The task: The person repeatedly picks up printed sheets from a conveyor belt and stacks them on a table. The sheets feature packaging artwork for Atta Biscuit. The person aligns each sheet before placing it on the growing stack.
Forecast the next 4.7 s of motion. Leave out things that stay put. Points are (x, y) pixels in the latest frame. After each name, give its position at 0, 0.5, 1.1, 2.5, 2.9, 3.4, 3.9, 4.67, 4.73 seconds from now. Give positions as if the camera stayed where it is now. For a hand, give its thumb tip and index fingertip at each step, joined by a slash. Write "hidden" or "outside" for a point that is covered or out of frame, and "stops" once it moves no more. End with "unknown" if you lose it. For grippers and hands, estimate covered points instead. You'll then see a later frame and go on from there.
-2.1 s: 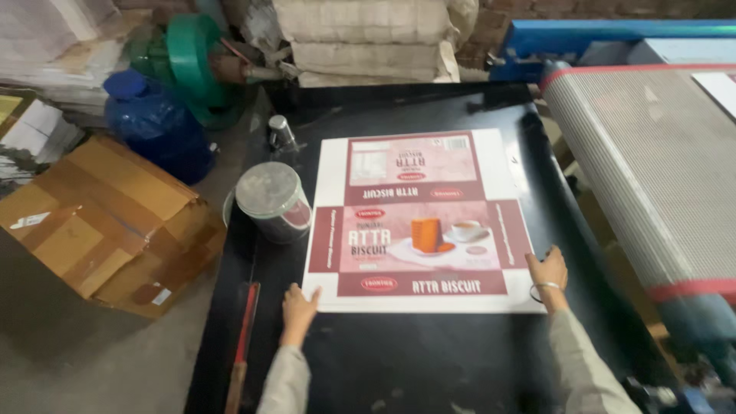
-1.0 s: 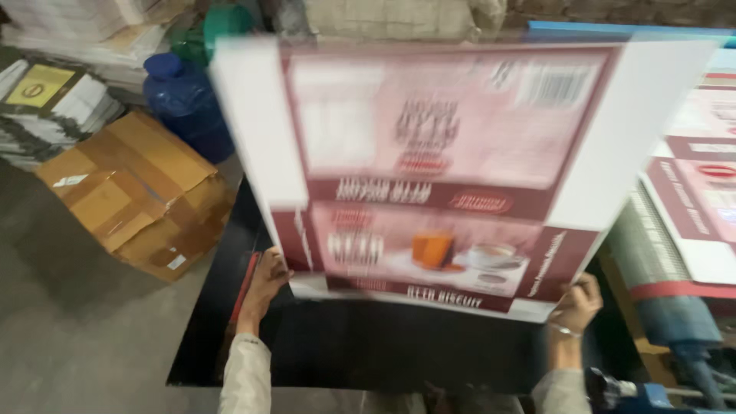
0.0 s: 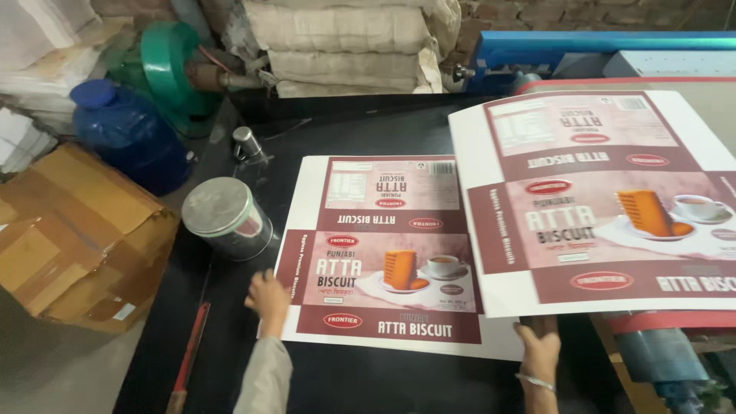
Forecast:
stack of Atta Biscuit printed sheets: (389, 244) (352, 250) hidden hidden hidden hidden hidden hidden hidden
Atta Biscuit printed sheet: (609, 186) (503, 228) (372, 247) (383, 241) (380, 272) (375, 224) (383, 245) (378, 240) (378, 240)
left hand: (295, 278)/(279, 265) (356, 298)/(337, 281) (260, 323)/(239, 292) (265, 296)/(264, 296) (235, 318)/(213, 294) (245, 314)/(240, 301) (275, 302)/(267, 303) (338, 316)/(309, 304) (362, 314)/(339, 302)
right hand: (516, 323)/(537, 299) (485, 336)/(482, 332) (485, 353)/(496, 336) (500, 258)/(504, 249) (524, 291)/(541, 268) (518, 291)/(528, 278) (496, 281)/(508, 271) (493, 213)/(507, 197) (505, 202)/(517, 184)

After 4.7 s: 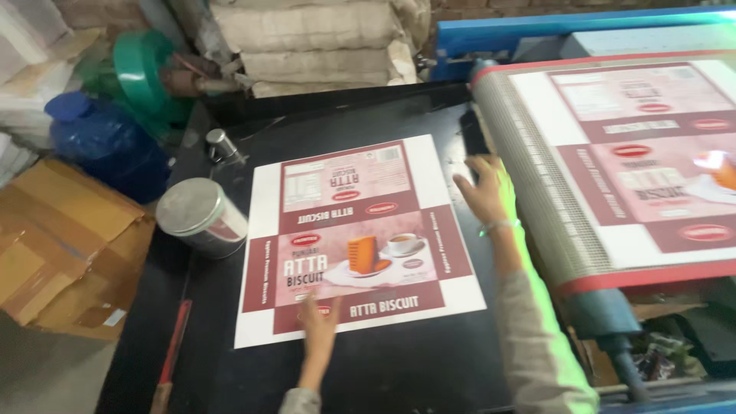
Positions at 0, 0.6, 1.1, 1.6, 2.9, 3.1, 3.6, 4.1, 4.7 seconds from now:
Atta Biscuit printed sheet: (650, 152) (624, 152) (407, 199) (347, 229) stops
Atta Biscuit printed sheet: hidden hidden hidden hidden (715, 149) (715, 149) (715, 149) (674, 152) (482, 178)
left hand: (339, 298)/(317, 289) (504, 234)/(503, 227) (288, 281)/(288, 270) (249, 310)/(237, 300) (260, 341)/(249, 311) (334, 316)/(315, 294) (468, 260)/(468, 258) (517, 209)/(511, 223) (338, 244)/(335, 233)
right hand: (459, 181)/(471, 164) (506, 175)/(511, 151) (515, 273)/(489, 244) (467, 315)/(428, 292) (490, 282)/(481, 246) (525, 249)/(522, 225) (594, 205)/(596, 189) (612, 196)/(611, 183) (521, 270)/(495, 227)

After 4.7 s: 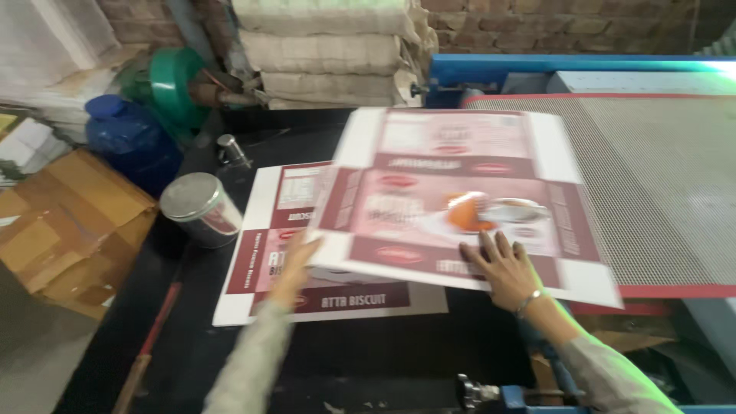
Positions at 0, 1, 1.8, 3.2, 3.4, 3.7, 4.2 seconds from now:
Atta Biscuit printed sheet: (454, 193) (338, 231) stops
Atta Biscuit printed sheet: hidden hidden (680, 177) (680, 177) (680, 177) (680, 177) (626, 178)
left hand: (319, 246)/(319, 236) (231, 333)/(227, 302) outside/(364, 384) unknown
right hand: (488, 285)/(465, 241) (442, 323)/(424, 296) (478, 263)/(478, 247) (562, 252)/(561, 245) (572, 242)/(571, 232) (602, 232)/(600, 221) (586, 233)/(585, 225)

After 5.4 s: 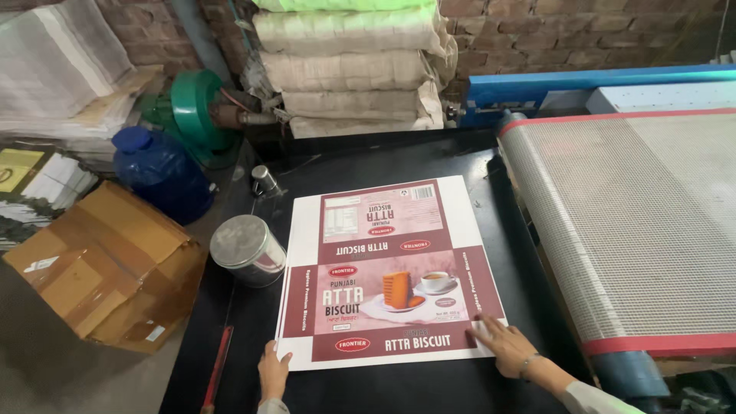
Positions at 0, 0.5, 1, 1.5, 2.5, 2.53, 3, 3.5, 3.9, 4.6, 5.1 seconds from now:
Atta Biscuit printed sheet: hidden hidden outside outside outside outside outside outside (547, 244) (387, 268) (394, 267)
left hand: (293, 348)/(276, 335) (285, 370)/(283, 339) (315, 377)/(272, 368) (374, 381)/(342, 364) (379, 380)/(357, 372) (380, 380)/(357, 372) (495, 316)/(487, 315) (549, 297)/(551, 304) (363, 289)/(367, 285) (290, 372)/(269, 348) (289, 366)/(287, 334)
right hand: (506, 356)/(477, 325) (493, 340)/(496, 303) (533, 301)/(530, 277) (555, 270)/(550, 264) (575, 269)/(570, 260) (578, 269)/(572, 260) (602, 260)/(597, 253) (589, 267)/(587, 254) (520, 310)/(500, 279) (492, 334)/(486, 300) (488, 326)/(490, 289)

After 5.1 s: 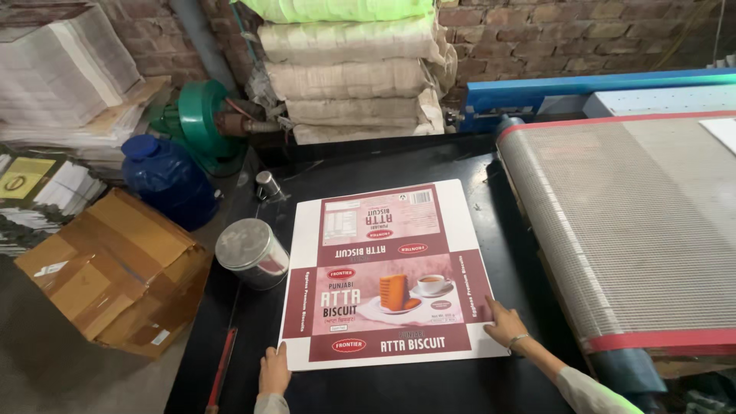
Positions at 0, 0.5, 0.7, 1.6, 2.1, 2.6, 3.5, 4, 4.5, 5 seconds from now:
Atta Biscuit printed sheet: (385, 266) (413, 277) (413, 277) (413, 277) (413, 277) (413, 277) hidden hidden hidden hidden
Atta Biscuit printed sheet: (722, 132) (722, 132) (722, 132) (722, 132) (669, 204) (532, 207) (388, 262) stops
left hand: (286, 366)/(284, 335) (331, 373)/(304, 350) (377, 365)/(352, 345) (454, 343)/(435, 328) (536, 295)/(539, 310) (403, 267)/(406, 261) (286, 380)/(278, 343) (289, 369)/(281, 338) (385, 370)/(355, 346) (380, 367)/(355, 352)
right hand: (483, 324)/(484, 288) (517, 286)/(510, 264) (552, 276)/(548, 263) (577, 262)/(572, 253) (588, 256)/(584, 246) (522, 308)/(501, 266) (492, 325)/(493, 298) (486, 325)/(489, 294) (545, 276)/(547, 260) (554, 267)/(553, 255)

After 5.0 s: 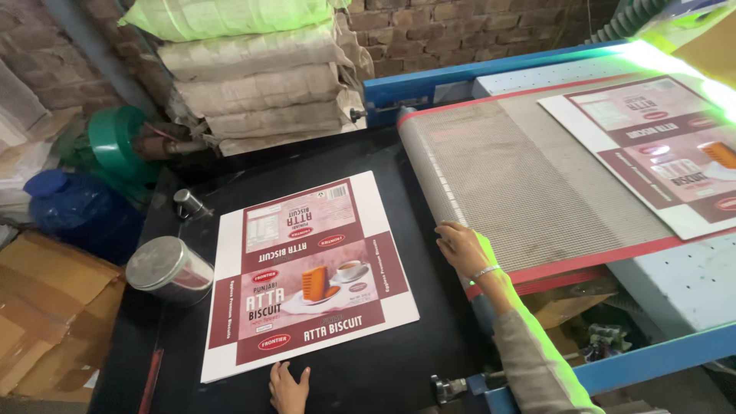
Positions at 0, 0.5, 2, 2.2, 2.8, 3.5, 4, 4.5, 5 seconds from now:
Atta Biscuit printed sheet: (667, 144) (667, 144) (515, 181) (477, 186) (313, 258) stops
left hand: (311, 364)/(286, 355) (314, 366)/(293, 356) (449, 278)/(452, 286) (399, 270)/(401, 266) (229, 348)/(221, 340) (222, 378)/(217, 353) (232, 386)/(219, 361) (328, 366)/(307, 343) (328, 360)/(309, 350)
right hand: (439, 241)/(438, 230) (453, 237)/(451, 228) (465, 231)/(464, 220) (421, 278)/(420, 232) (389, 323)/(369, 307) (408, 301)/(410, 267) (414, 301)/(405, 270) (435, 253)/(431, 244) (437, 243)/(433, 235)

